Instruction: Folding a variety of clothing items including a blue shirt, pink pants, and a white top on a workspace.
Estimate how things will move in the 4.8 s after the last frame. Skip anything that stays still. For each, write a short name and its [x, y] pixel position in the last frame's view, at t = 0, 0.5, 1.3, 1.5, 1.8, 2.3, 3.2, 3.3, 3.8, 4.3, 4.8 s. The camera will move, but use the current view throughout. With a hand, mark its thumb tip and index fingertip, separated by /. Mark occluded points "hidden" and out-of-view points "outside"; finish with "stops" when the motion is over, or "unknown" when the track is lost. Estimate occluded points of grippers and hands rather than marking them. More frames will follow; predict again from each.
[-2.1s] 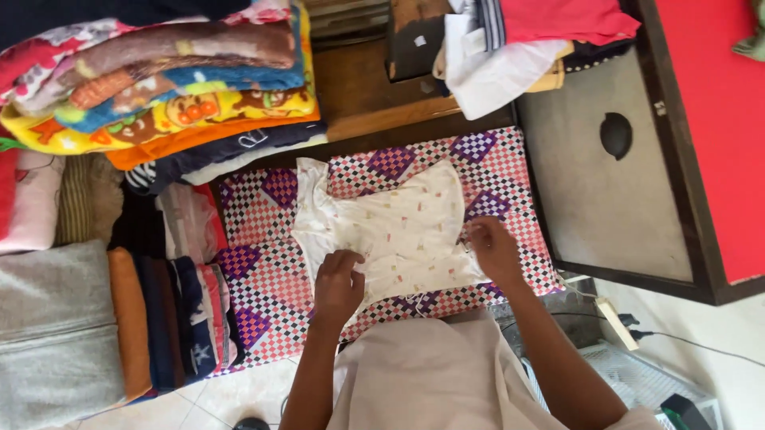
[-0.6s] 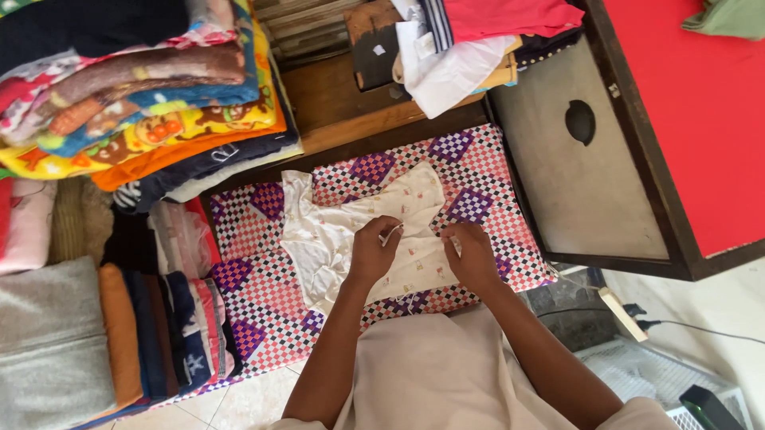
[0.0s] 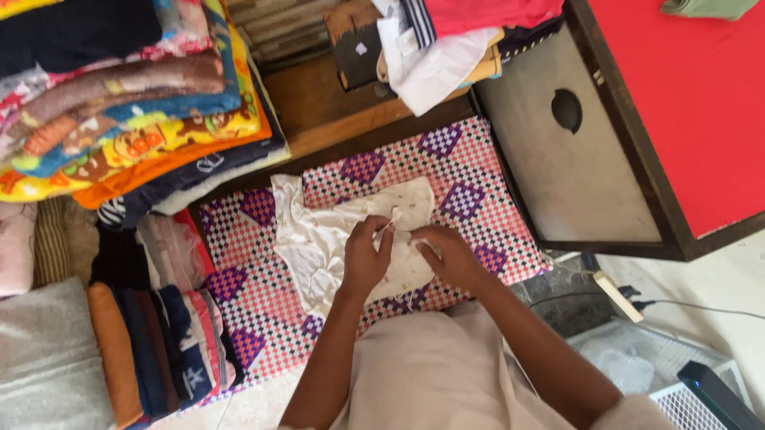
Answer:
left hand: [391, 229]/[389, 225] [401, 251]/[396, 231] [395, 235]/[404, 235] [418, 246]/[418, 233] [401, 242]/[404, 241] [398, 252]/[400, 250] [407, 245]/[412, 220] [406, 244]/[411, 221] [410, 246]/[417, 236] stops
right hand: [420, 243]/[409, 241] [444, 242]/[441, 237] [442, 234]/[437, 228] [439, 243]/[436, 236] [444, 238]/[439, 229] [434, 242]/[424, 232] [427, 254]/[428, 254] [429, 251]/[427, 248] [426, 242]/[422, 240] [422, 240]/[421, 238] [417, 242]/[419, 241]

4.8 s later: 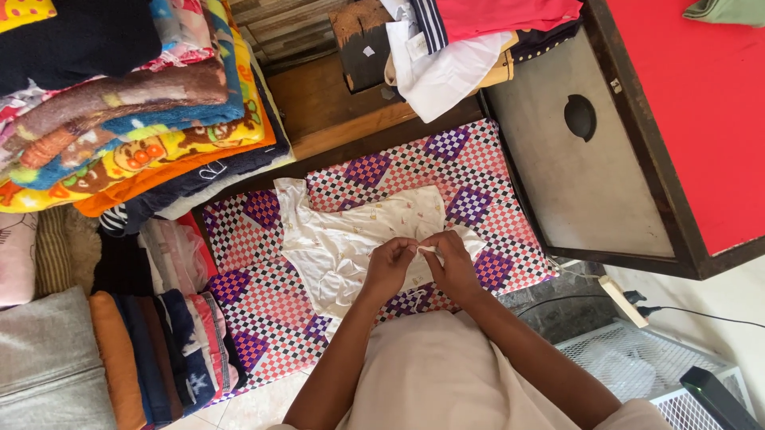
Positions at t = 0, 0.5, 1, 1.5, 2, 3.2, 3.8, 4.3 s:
left hand: [412, 247]/[420, 243] [409, 254]/[404, 259] [423, 253]/[421, 247] [401, 237]/[410, 222] [399, 237]/[406, 227] [387, 218]/[387, 225] [429, 217]/[431, 218] [419, 217]/[419, 208]
right hand: [422, 248]/[424, 247] [438, 261]/[436, 256] [434, 276]/[438, 261] [434, 269]/[436, 262] [436, 254]/[433, 257] [448, 227]/[440, 219] [452, 241]/[447, 233] [434, 225]/[435, 221]

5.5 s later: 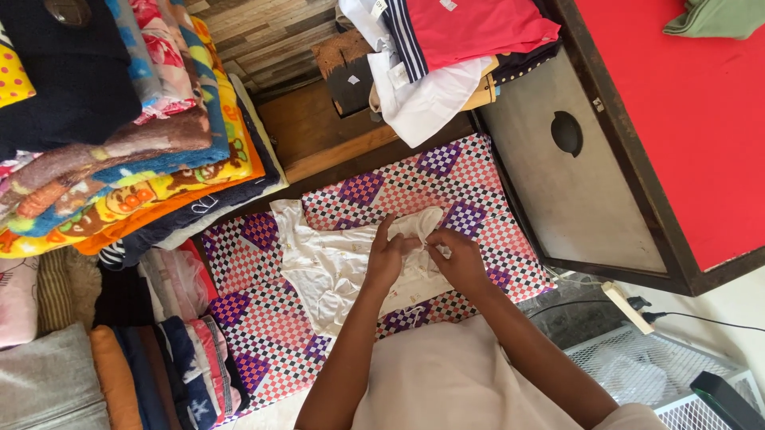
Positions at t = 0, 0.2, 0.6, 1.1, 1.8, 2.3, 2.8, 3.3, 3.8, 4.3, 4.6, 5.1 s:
white patterned baby top: [361, 265] [360, 266] [360, 265] [364, 264] [361, 263] [359, 262] [359, 262] [360, 263] [381, 279] [384, 282] [357, 232] [366, 256]
left hand: [395, 236]/[389, 216] [399, 236]/[399, 216] [415, 257]/[418, 230] [404, 265]/[411, 241] [419, 256]/[422, 255] [418, 258]/[420, 248] [420, 258]/[421, 246] [419, 257]/[420, 246] [340, 280]/[323, 265] [320, 253]/[304, 241] [272, 235]/[264, 220] [276, 267]/[266, 254]
right hand: [431, 247]/[428, 240] [427, 249]/[428, 241] [434, 244]/[432, 232] [457, 251]/[454, 246] [428, 261]/[429, 248] [437, 252]/[429, 248] [433, 244]/[429, 241] [430, 242]/[433, 241] [465, 275]/[468, 269] [422, 222]/[417, 215] [463, 163]/[462, 160] [469, 223]/[470, 211]

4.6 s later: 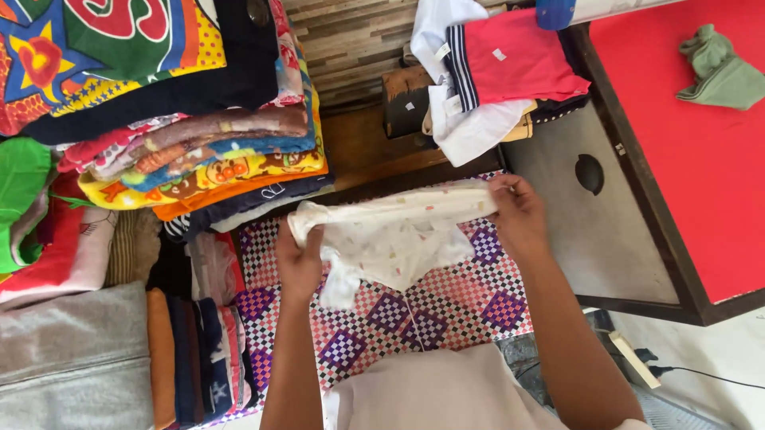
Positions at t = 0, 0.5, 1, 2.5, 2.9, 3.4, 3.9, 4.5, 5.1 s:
white patterned baby top: [394, 236] [402, 259] [410, 194] [407, 264] [407, 262] [410, 278] [416, 276] [411, 274] [419, 291]
left hand: [320, 228]/[314, 215] [319, 259]/[311, 245] [299, 229]/[312, 199] [451, 289]/[443, 242] [380, 326]/[367, 301] [360, 364]/[353, 353] [390, 267]/[379, 240] [353, 240]/[334, 223] [342, 280]/[352, 281]
right hand: [494, 188]/[494, 186] [497, 240]/[498, 230] [517, 191]/[510, 181] [502, 328]/[505, 322] [470, 292]/[474, 276] [486, 305]/[487, 305] [439, 253]/[446, 221] [459, 225]/[455, 199] [484, 267]/[474, 256]

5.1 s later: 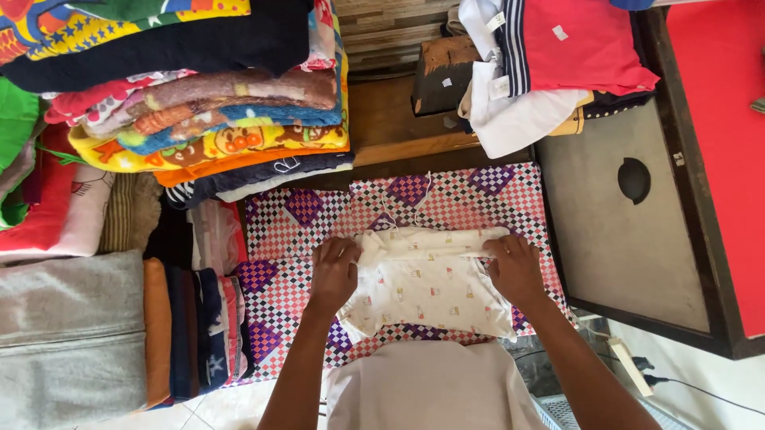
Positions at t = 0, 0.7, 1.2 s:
white patterned baby top: [426, 278] [422, 276] [427, 263]
left hand: [347, 259]/[358, 261] [350, 325]/[356, 317] [345, 275]/[348, 250]
right hand: [496, 261]/[487, 248] [495, 330]/[494, 322] [499, 267]/[516, 246]

